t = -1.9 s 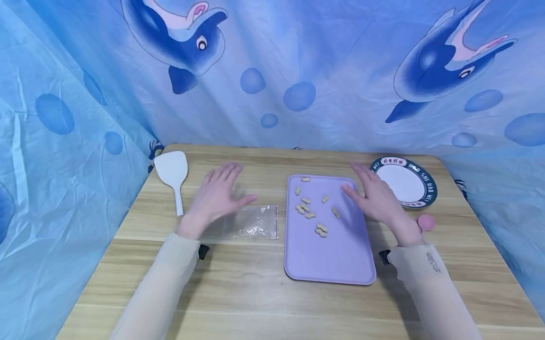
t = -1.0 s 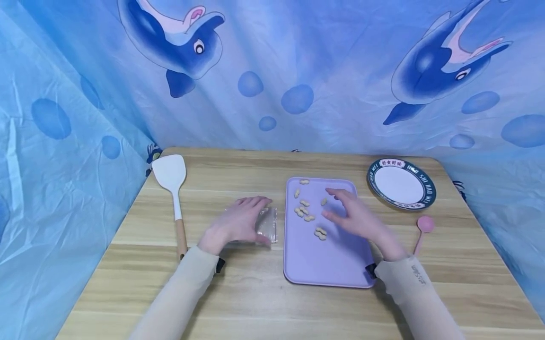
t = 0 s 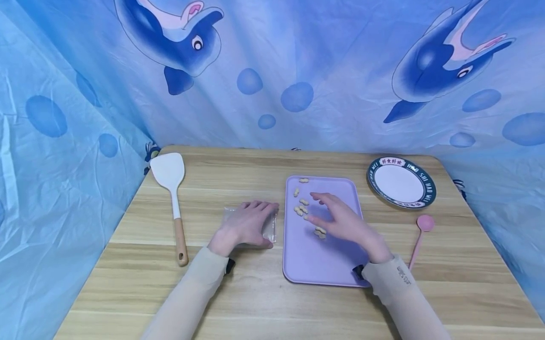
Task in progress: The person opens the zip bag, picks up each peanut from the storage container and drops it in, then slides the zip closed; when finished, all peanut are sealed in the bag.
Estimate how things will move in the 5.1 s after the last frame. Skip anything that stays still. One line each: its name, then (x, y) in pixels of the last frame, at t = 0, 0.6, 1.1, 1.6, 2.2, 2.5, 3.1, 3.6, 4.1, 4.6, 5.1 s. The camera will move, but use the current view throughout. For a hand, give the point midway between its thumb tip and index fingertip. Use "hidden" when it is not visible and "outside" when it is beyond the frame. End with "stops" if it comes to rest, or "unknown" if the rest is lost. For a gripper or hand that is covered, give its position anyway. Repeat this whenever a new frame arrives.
clear plastic zip bag: (255, 226) (255, 225) (257, 225) (261, 225) (266, 226) (268, 227) (269, 228) (270, 228) (270, 230) stops
left hand: (270, 226) (271, 225) (274, 222) (279, 221) (284, 223) (286, 225) (287, 227) (287, 227) (277, 210) (283, 223) (287, 229)
right hand: (306, 207) (304, 209) (304, 209) (298, 212) (287, 223) (285, 227) (284, 230) (284, 231) (287, 228) (287, 228) (283, 234)

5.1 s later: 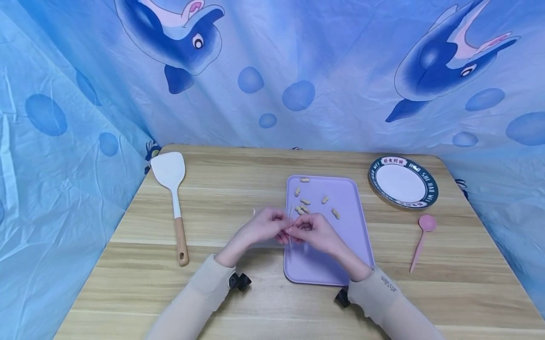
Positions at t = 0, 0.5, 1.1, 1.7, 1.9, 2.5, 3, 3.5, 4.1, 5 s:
left hand: (288, 229) (287, 231) (290, 231) (286, 231) (281, 230) (271, 229) (268, 230) (271, 228) (276, 227) (294, 230)
right hand: (284, 234) (285, 235) (289, 232) (291, 234) (295, 234) (300, 235) stops

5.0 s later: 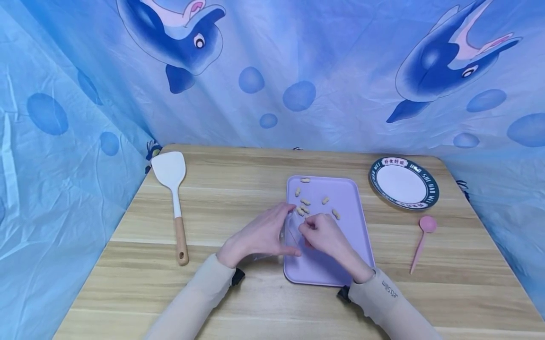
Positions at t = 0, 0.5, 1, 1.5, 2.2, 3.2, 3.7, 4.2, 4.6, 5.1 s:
peanut in shell: (336, 214) (336, 214) (336, 214) (336, 214) (336, 214) (334, 213) (321, 210) (301, 220) (295, 227) (282, 233)
right hand: (302, 235) (301, 237) (298, 237) (306, 225) (336, 214) (333, 218) (321, 216) (299, 226) (293, 233) (291, 234)

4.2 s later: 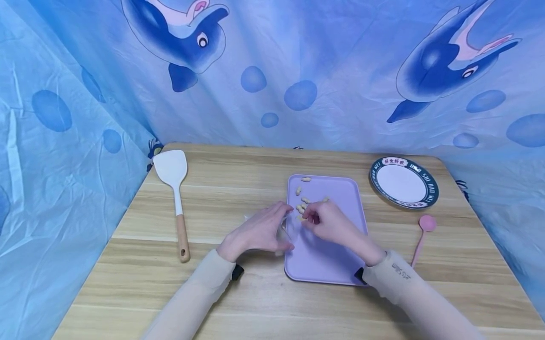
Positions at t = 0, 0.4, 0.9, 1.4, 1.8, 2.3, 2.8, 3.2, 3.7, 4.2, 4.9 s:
peanut in shell: (302, 218) (296, 225) (283, 230) (282, 230) (282, 229) (282, 229) (281, 230) (281, 230) (282, 229) (281, 230) hidden
peanut in shell: (326, 199) (326, 199) (326, 199) (326, 199) (326, 199) (326, 199) (326, 199) (326, 197) (312, 202) (293, 222) (287, 230)
right hand: (300, 224) (294, 231) (292, 232) (298, 222) (322, 198) (326, 195) (324, 200) (325, 200) (310, 208) (291, 227) (288, 231)

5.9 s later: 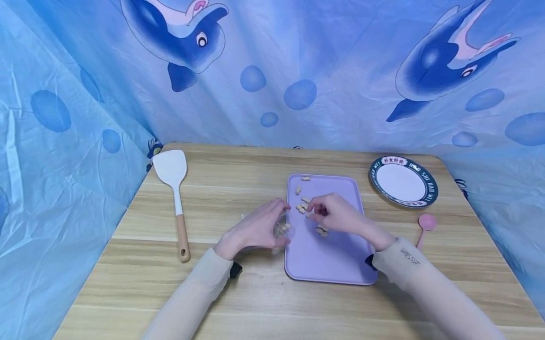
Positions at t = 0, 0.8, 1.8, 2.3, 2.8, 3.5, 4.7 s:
peanut in shell: (323, 228) (323, 228) (321, 217) (310, 215) (295, 221) (293, 225) (282, 230)
right hand: (306, 218) (323, 231) (322, 222) (310, 221) (297, 226) (296, 229) (282, 231)

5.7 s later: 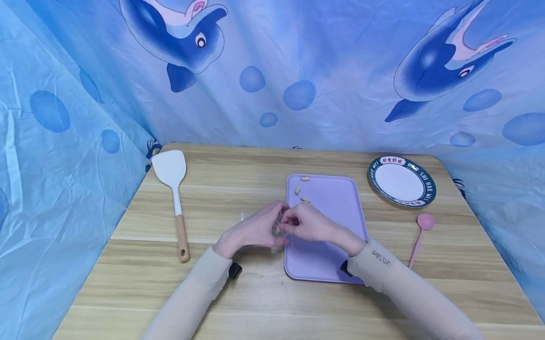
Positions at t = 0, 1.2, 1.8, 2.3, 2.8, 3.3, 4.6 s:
peanut in shell: (320, 231) (320, 231) (320, 231) (321, 231) (320, 226) (310, 216) (286, 226)
right hand: (278, 231) (313, 207) (320, 232) (320, 238) (319, 233) (312, 222) (285, 231)

